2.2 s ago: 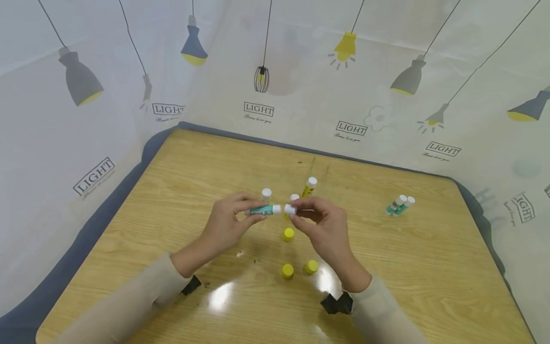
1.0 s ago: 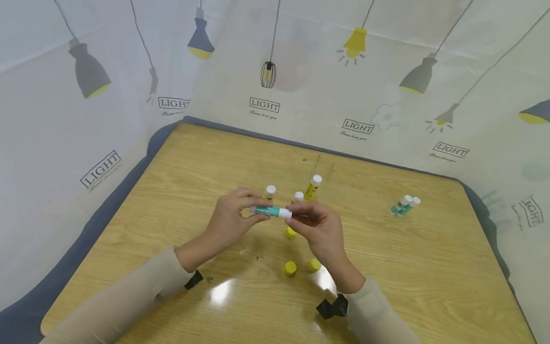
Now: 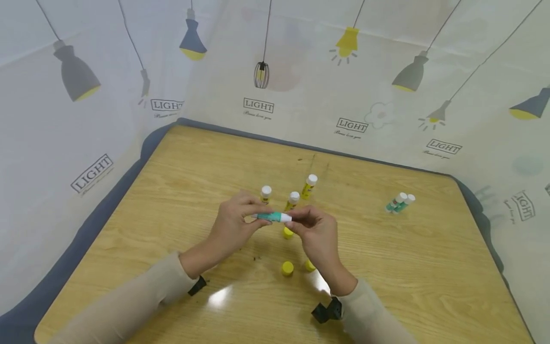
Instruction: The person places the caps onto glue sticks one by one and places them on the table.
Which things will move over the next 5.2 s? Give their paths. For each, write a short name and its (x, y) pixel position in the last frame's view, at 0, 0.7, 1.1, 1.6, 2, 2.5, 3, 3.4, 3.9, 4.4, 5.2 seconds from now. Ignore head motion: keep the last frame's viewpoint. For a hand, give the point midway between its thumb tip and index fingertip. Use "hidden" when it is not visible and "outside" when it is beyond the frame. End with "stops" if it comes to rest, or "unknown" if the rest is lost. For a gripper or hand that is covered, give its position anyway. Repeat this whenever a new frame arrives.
green glue stick: (271, 217) (334, 210) (381, 206) (385, 203) stops
white cap: (286, 218) (348, 209) (389, 202) hidden hidden hidden (394, 193) stops
left hand: (273, 216) (269, 205) (263, 201) (262, 201) (258, 199) (258, 199) (263, 193) (264, 194) stops
right hand: (287, 215) (344, 206) (380, 201) (384, 194) (386, 192) (382, 193) (359, 211) (334, 223) (317, 235) (312, 241) (303, 258)

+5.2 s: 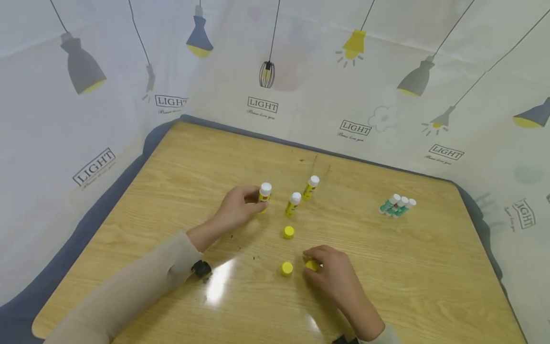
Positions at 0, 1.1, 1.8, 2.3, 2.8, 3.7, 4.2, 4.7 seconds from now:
yellow glue stick: (264, 195) (266, 201) (272, 209) (271, 208) (272, 207) (275, 210) stops
yellow cap: (312, 266) (315, 240) (305, 215) (300, 212) (293, 211) stops
left hand: (269, 197) (271, 204) (273, 209) (269, 205) (269, 204) (272, 205) stops
right hand: (304, 258) (310, 238) (306, 213) (300, 210) (294, 209) stops

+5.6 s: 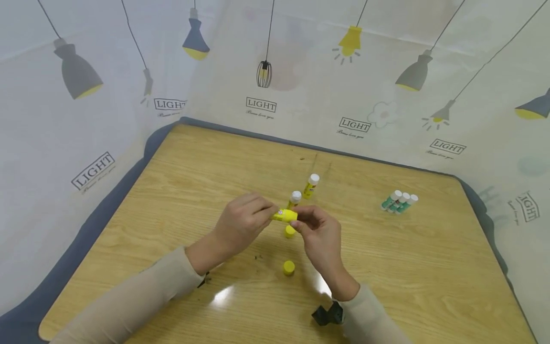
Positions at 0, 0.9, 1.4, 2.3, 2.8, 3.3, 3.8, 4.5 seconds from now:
yellow glue stick: (280, 215) (283, 217) (307, 213) (363, 207) (374, 202) (380, 200) stops
yellow cap: (291, 216) (305, 220) (330, 220) (380, 201) (383, 193) (389, 190) stops
right hand: (291, 214) (303, 218) (328, 218) (372, 201) (379, 193) (384, 190) (385, 188) (372, 197)

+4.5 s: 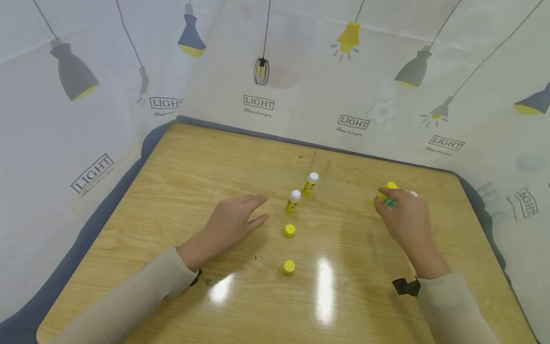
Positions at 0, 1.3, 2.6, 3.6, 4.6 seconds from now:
yellow glue stick: (293, 202) (294, 201) (289, 194) (273, 202) (266, 204)
left hand: (269, 206) (293, 198) (293, 193) (278, 200) (273, 203)
right hand: (371, 195) (320, 230) (301, 237) (286, 250) (284, 257)

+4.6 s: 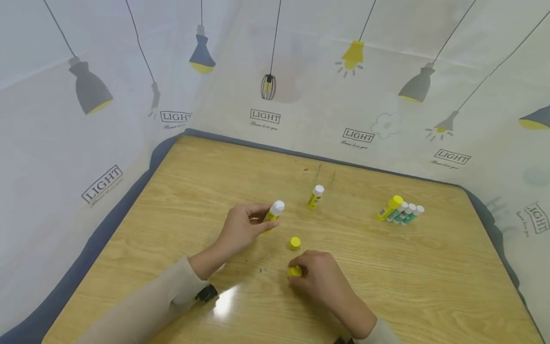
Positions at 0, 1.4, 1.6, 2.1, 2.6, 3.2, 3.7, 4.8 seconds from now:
yellow glue stick: (272, 215) (273, 218) (273, 217) (280, 219) (284, 221) (284, 224) (286, 224) (294, 224)
yellow cap: (295, 272) (306, 227) (306, 227) (302, 222) (301, 224) (298, 225) (298, 225) (305, 226)
left hand: (278, 214) (273, 215) (272, 213) (276, 213) (279, 216) (281, 215) (283, 217) (290, 215)
right hand: (290, 269) (305, 227) (306, 225) (302, 221) (301, 222) (298, 223) (298, 224) (304, 225)

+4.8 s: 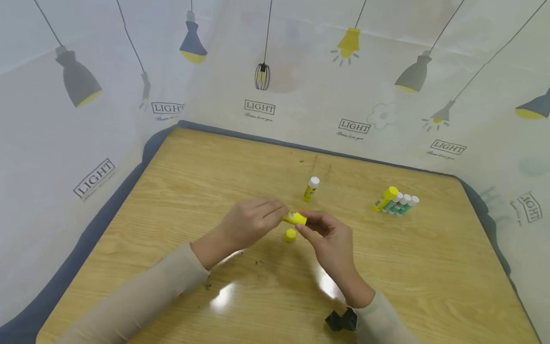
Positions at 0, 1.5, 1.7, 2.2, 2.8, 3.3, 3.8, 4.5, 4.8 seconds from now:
yellow glue stick: (289, 217) (364, 204) (367, 204) (371, 202) stops
yellow cap: (300, 219) (378, 199) (376, 196) (378, 193) stops
left hand: (284, 208) (279, 207) (278, 209) (278, 212) (282, 211) (291, 207) (300, 199) (311, 188) (314, 189)
right hand: (299, 218) (370, 198) (372, 195) (375, 191) (378, 192) (370, 199) (341, 218) (312, 233) (307, 234)

